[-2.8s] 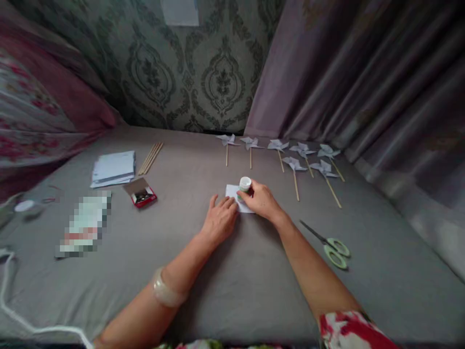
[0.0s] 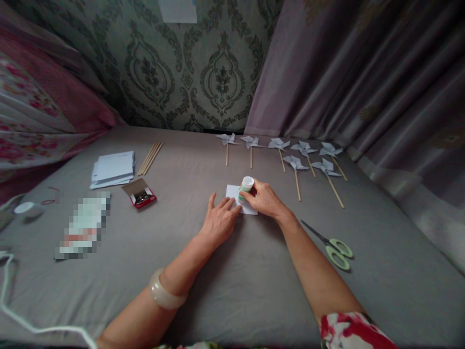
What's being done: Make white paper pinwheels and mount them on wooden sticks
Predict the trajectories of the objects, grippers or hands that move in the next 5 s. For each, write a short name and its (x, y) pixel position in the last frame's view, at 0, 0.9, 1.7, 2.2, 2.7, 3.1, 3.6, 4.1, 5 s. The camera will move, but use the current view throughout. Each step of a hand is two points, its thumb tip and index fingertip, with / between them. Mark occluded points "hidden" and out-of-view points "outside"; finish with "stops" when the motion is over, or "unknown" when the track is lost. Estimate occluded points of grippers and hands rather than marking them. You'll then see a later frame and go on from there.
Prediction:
green and white glue stick: (246, 189) (265, 178) (243, 188) (252, 184) (244, 187) stops
right hand: (240, 193)/(242, 190) (261, 175)/(262, 177) (239, 191)/(240, 189) (247, 187)/(249, 186) (239, 191)/(240, 186) (242, 193)/(243, 190) (241, 191)/(241, 186) (242, 194)/(243, 192) (239, 194)/(239, 188)

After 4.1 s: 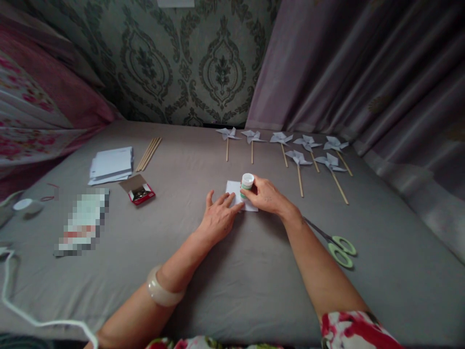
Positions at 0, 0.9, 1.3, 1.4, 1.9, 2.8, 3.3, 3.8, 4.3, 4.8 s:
green and white glue stick: (246, 186) (244, 185) (246, 185) (246, 185) (247, 186) (257, 165) (224, 181) (195, 189) (173, 182) (155, 177)
left hand: (233, 211)/(244, 205) (234, 211)/(244, 206) (233, 211)/(245, 206) (233, 211)/(245, 206) (234, 211)/(245, 206) (236, 188)/(233, 182) (233, 188)/(226, 180) (204, 192)/(200, 189) unknown
right hand: (242, 191)/(243, 188) (239, 190)/(239, 185) (242, 191)/(241, 187) (241, 190)/(240, 185) (242, 192)/(242, 189) (265, 159)/(263, 163) (235, 178)/(232, 182) (233, 198)/(231, 200) (265, 201)/(260, 202) (264, 204)/(260, 206)

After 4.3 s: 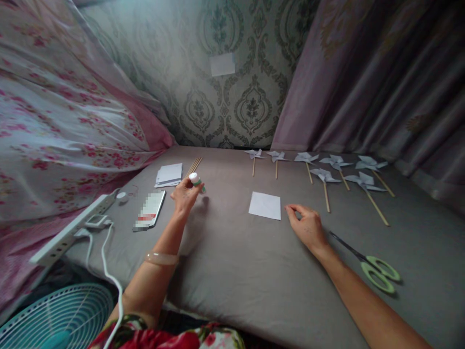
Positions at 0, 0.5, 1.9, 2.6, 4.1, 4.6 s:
green and white glue stick: (212, 186) (199, 182) stops
right hand: (288, 208)/(283, 210) (286, 211)/(283, 213) (275, 214)/(270, 215) (261, 212)/(259, 213) (263, 213)/(261, 217) (265, 208)/(263, 212)

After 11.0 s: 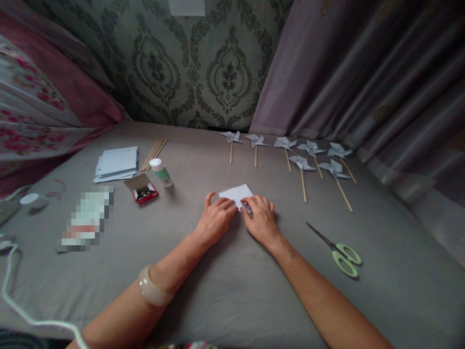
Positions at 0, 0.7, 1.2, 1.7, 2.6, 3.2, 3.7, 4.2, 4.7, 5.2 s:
left hand: (234, 212)/(239, 212) (233, 212)/(239, 213) (229, 208)/(235, 208) (228, 207)/(232, 209) (238, 212)/(238, 213) (223, 201)/(228, 197) (237, 217)/(237, 219) (230, 212)/(234, 215) (233, 214)/(236, 214) (237, 218)/(236, 215)
right hand: (243, 208)/(240, 202) (242, 208)/(238, 204) (241, 201)/(237, 203) (254, 198)/(246, 196) (264, 193)/(259, 190) (252, 201)/(246, 197) (250, 210)/(239, 201) (247, 212)/(242, 206) (243, 214)/(241, 210) (241, 213)/(240, 213)

